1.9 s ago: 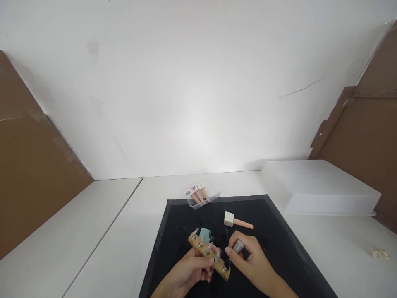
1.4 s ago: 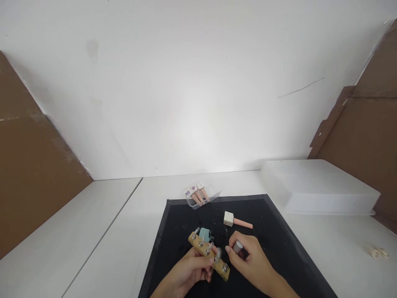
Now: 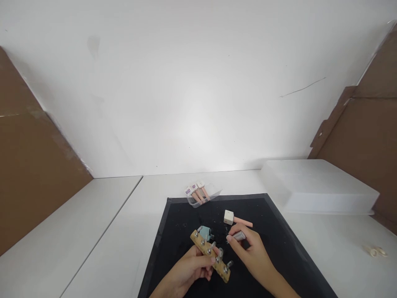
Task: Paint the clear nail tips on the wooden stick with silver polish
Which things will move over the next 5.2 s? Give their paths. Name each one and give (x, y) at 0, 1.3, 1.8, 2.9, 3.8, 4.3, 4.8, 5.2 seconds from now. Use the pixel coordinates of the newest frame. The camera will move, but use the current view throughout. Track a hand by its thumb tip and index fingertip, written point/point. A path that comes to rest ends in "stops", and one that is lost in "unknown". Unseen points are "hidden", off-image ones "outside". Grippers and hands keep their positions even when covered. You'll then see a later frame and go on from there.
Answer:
wooden stick with clear nail tips: (210, 256) (213, 255) (212, 255) (212, 253) (213, 255) (214, 258) (216, 262) (216, 262)
silver nail polish brush cap: (237, 237) (229, 244) (230, 243) (232, 247) (233, 242) (231, 245) (231, 244) (231, 242)
left hand: (217, 261)/(218, 252) (220, 260)/(217, 253) (219, 261)/(218, 252) (220, 262)/(220, 253) (221, 263)/(220, 253) (223, 266)/(222, 256) (225, 274)/(225, 262) (225, 275)/(226, 264)
right hand: (228, 236)/(230, 242) (228, 248)/(226, 249) (230, 246)/(225, 246) (229, 252)/(228, 253) (234, 248)/(230, 246) (231, 251)/(231, 245) (231, 250)/(231, 248) (230, 245)/(230, 245)

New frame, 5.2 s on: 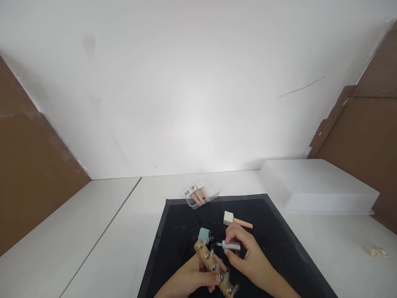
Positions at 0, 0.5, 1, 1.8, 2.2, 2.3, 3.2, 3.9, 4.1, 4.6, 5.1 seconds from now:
silver nail polish brush cap: (230, 246) (232, 241) (232, 244) (230, 245) (229, 250) (230, 247) (231, 249) (233, 244) (231, 254) (232, 245) (232, 242)
right hand: (229, 250)/(229, 250) (229, 245)/(227, 236) (229, 249)/(227, 241) (231, 252)/(227, 246) (230, 257)/(227, 254) (231, 253)/(227, 251) (232, 255)/(229, 254) (231, 248)/(230, 248) (231, 260)/(229, 258) (231, 248)/(230, 249) (232, 247)/(230, 248)

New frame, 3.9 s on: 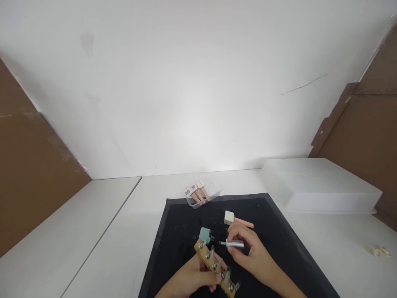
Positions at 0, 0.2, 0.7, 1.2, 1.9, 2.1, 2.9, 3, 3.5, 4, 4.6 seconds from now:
silver nail polish brush cap: (234, 243) (232, 253) (233, 244) (233, 242) (233, 243) (233, 248) (232, 252) (231, 250) (231, 247) (232, 242) (232, 244)
right hand: (232, 248)/(231, 248) (233, 260)/(231, 258) (232, 248)/(231, 248) (233, 246)/(231, 247) (233, 248)/(230, 248) (233, 252)/(232, 253) (233, 257)/(230, 257) (233, 255)/(229, 256) (233, 253)/(227, 253) (233, 247)/(228, 246) (232, 248)/(228, 249)

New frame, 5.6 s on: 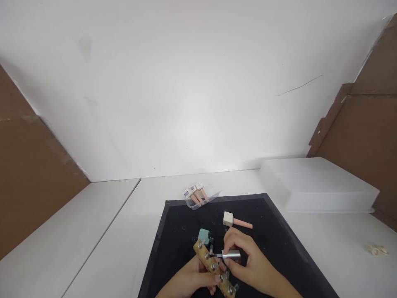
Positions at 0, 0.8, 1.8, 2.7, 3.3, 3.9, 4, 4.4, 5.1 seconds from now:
wooden stick with clear nail tips: (213, 269) (213, 270) (213, 265) (215, 269) (214, 271) (215, 275) (214, 275) (200, 270) (195, 265)
silver nail polish brush cap: (230, 255) (231, 245) (232, 238) (232, 238) (232, 238) (233, 237) (232, 236) (231, 233) (227, 237)
left hand: (222, 281)/(223, 269) (222, 282)/(225, 270) (210, 253)/(221, 259) (211, 245)/(215, 236) (209, 245)/(214, 236) (211, 251)/(217, 242) (210, 250)/(217, 243) (206, 243)/(215, 247) (202, 246)/(210, 245)
right hand: (231, 260)/(229, 261) (230, 248)/(228, 249) (224, 236)/(230, 238) (225, 236)/(231, 238) (225, 237)/(231, 238) (225, 239)/(230, 238) (226, 239)/(230, 237) (227, 233)/(228, 233) (229, 238)/(225, 242)

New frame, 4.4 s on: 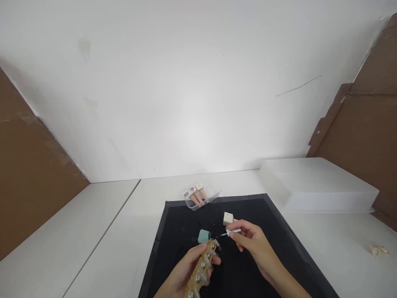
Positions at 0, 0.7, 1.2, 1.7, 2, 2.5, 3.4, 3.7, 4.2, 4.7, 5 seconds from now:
wooden stick with clear nail tips: (201, 269) (197, 264) (196, 264) (195, 262) (194, 262) (196, 265) stops
silver nail polish brush cap: (233, 232) (228, 236) (227, 237) (227, 241) (228, 242) (228, 237) (228, 242) (227, 238) (227, 243) (227, 240) (226, 240)
right hand: (228, 232)/(229, 231) (231, 237)/(226, 241) (232, 242)/(223, 244) (231, 245)/(224, 248) (232, 245)/(226, 251) (232, 241)/(224, 244) (233, 244)/(227, 249) (233, 241)/(225, 245) (233, 247)/(225, 252) (233, 243)/(226, 247) (231, 243)/(222, 247)

